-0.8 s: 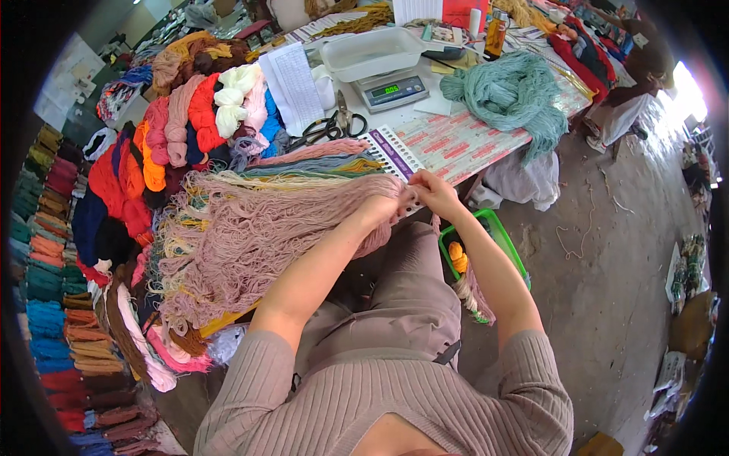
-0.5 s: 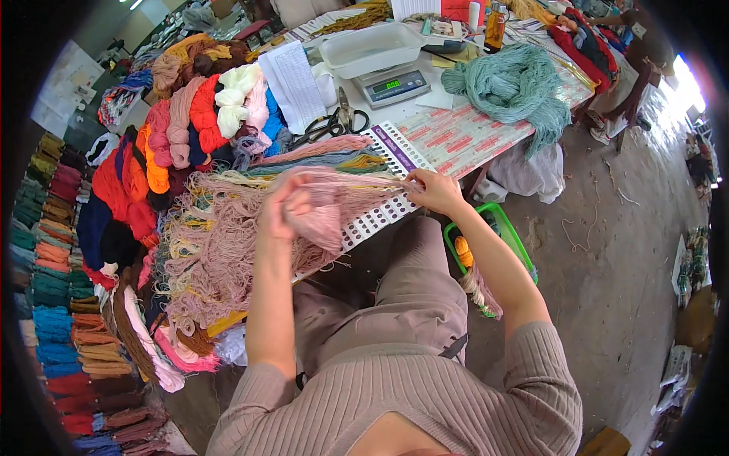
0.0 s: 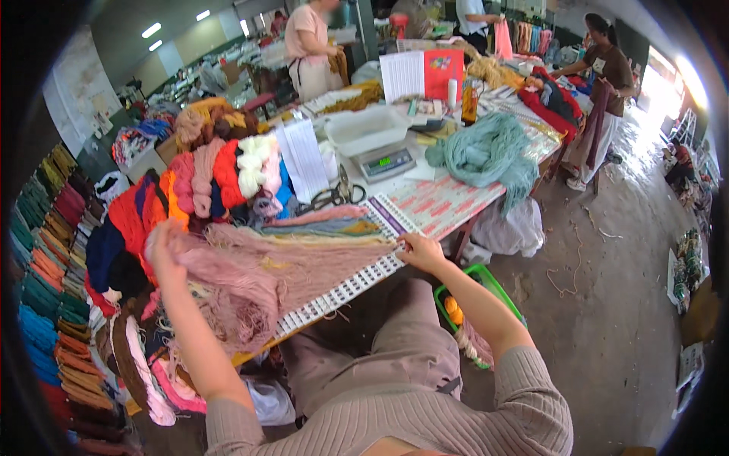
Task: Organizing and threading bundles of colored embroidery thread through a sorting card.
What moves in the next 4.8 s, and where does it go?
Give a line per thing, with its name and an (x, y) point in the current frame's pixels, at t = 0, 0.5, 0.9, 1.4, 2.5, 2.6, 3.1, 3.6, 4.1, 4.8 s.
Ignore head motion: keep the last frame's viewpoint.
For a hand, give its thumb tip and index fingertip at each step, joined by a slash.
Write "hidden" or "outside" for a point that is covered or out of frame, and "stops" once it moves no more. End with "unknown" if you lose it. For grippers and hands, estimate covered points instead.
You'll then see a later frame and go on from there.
dusty pink thread bundle: (222, 276) (293, 311) (379, 351) (301, 273) (401, 294) (403, 250) (499, 293) (493, 307) (498, 318) (472, 312)
left hand: (165, 223)/(167, 218) (241, 256)/(286, 237) (370, 336)/(386, 342) (204, 270)/(238, 221) (371, 319)/(358, 317) (363, 256)/(367, 242) (486, 265)/(498, 252) (313, 247)/(321, 240) (351, 321)/(357, 312) (217, 310)/(215, 303)
right hand: (401, 254)/(401, 241) (342, 350)/(316, 362) (338, 349)/(329, 360) (394, 329)/(386, 316) (458, 283)/(455, 270) (474, 273)/(474, 254) (510, 291)/(519, 263) (485, 287)/(497, 277) (505, 279)/(519, 271) (371, 263)/(349, 249)

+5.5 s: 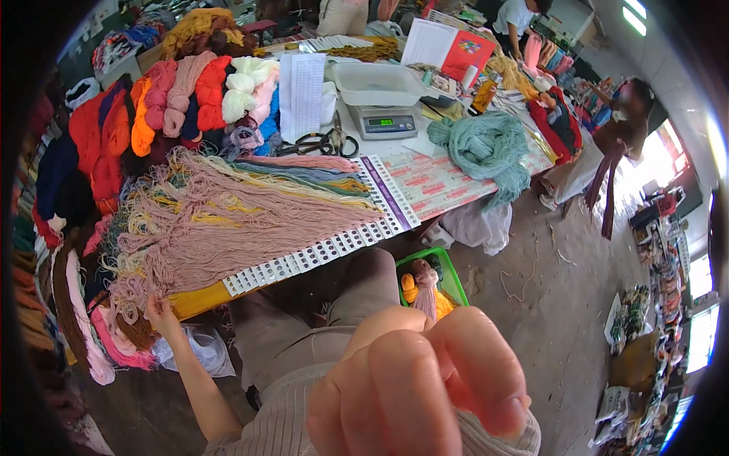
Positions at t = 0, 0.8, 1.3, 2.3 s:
left hand: (161, 299)/(152, 293) (128, 267)/(129, 270) (71, 271)/(56, 267) (83, 259)/(65, 252)
right hand: (542, 427)/(563, 455) (353, 311)/(301, 304) (321, 307)/(306, 301) (308, 330)/(303, 325)

